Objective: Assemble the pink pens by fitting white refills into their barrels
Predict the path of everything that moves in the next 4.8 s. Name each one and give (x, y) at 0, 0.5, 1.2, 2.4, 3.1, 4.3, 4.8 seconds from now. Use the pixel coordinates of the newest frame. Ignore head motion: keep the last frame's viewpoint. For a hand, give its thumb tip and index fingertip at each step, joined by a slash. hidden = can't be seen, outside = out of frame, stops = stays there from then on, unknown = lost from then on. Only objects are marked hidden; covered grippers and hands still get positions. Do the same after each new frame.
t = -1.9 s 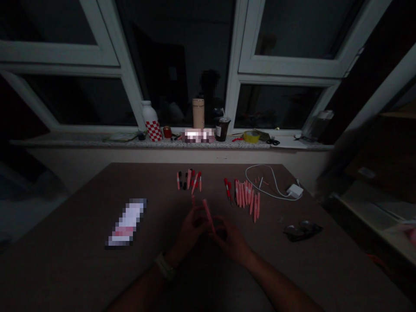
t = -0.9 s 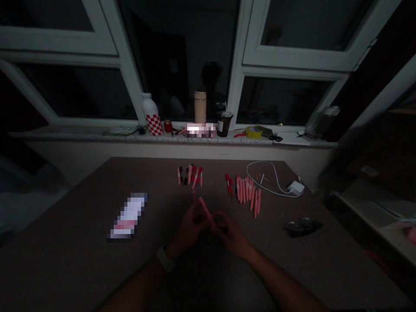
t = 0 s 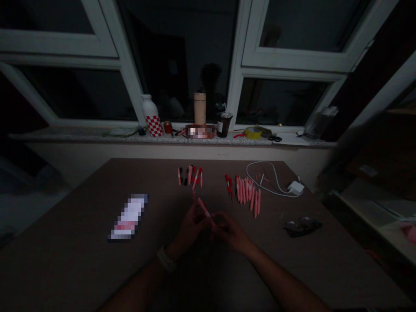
pink pen: (206, 212) (206, 213) (195, 203) (178, 201) (179, 197) stops
left hand: (212, 218)/(206, 206) (212, 218)/(205, 207) (198, 209)/(197, 201) (179, 205)/(177, 196) (182, 200)/(180, 192) (230, 199)/(228, 197) (243, 198)/(233, 199)
right hand: (212, 227)/(211, 217) (211, 228)/(210, 219) (215, 220)/(215, 215) (224, 212)/(222, 211) (223, 212)/(221, 212) (239, 200)/(234, 207) (248, 195)/(242, 203)

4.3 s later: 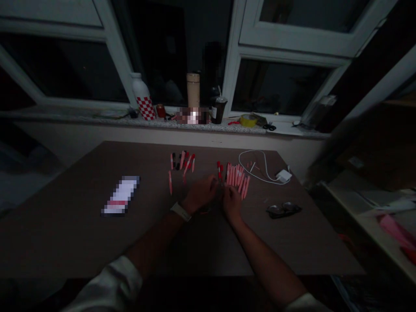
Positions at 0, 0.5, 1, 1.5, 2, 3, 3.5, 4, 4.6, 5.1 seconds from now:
red pen with clear barrel: (221, 174) (223, 173) (223, 178) (216, 190) (214, 191) (213, 192) (216, 192) (217, 192) (223, 190) (222, 193)
left hand: (217, 183)/(215, 181) (230, 184)/(222, 184) (221, 186)/(214, 192) (205, 199)/(204, 201) (201, 199)/(200, 202) (197, 195)/(197, 205) (199, 196)/(199, 203) (200, 195)/(201, 197) (196, 196)/(196, 195) (202, 205)/(200, 204)
right hand: (225, 185)/(221, 191) (234, 181)/(228, 188) (226, 183)/(221, 188) (214, 189)/(218, 195) (211, 191)/(216, 187) (214, 188)/(217, 190) (216, 187)/(220, 190) (219, 186)/(221, 187) (228, 183)/(228, 187) (227, 183)/(228, 186)

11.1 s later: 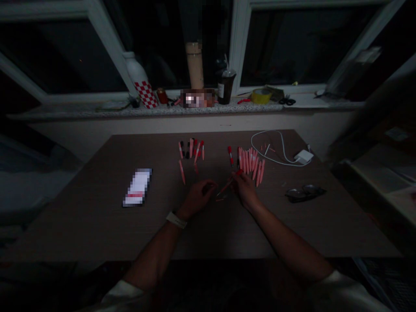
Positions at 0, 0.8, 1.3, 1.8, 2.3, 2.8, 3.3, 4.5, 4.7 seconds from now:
right hand: (233, 172)/(232, 177) (228, 176)/(229, 181) (224, 179)/(225, 183) (229, 175)/(229, 181) (233, 173)/(233, 177) (234, 172)/(233, 175) (229, 175)/(230, 176) stops

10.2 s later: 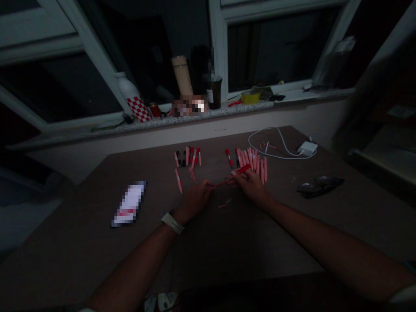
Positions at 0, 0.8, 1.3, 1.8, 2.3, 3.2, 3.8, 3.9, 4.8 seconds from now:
red pen with clear barrel: (237, 174) (253, 166) (243, 167) (241, 168) (242, 168) (238, 175) (237, 179) (235, 180) (232, 183)
left hand: (214, 188)/(213, 188) (211, 188)/(210, 187) (210, 188)/(209, 187) (210, 189)/(212, 189) (211, 188)/(213, 188) (206, 182)/(207, 175) (211, 185)/(213, 180) (211, 185)/(214, 180) (219, 193)/(219, 191)
right hand: (231, 173)/(233, 173) (249, 161)/(249, 166) (238, 170)/(238, 174) (236, 172)/(235, 174) (236, 173)/(239, 162) (237, 180)/(236, 168) (235, 181)/(234, 172) (233, 180)/(232, 172) (222, 196)/(218, 188)

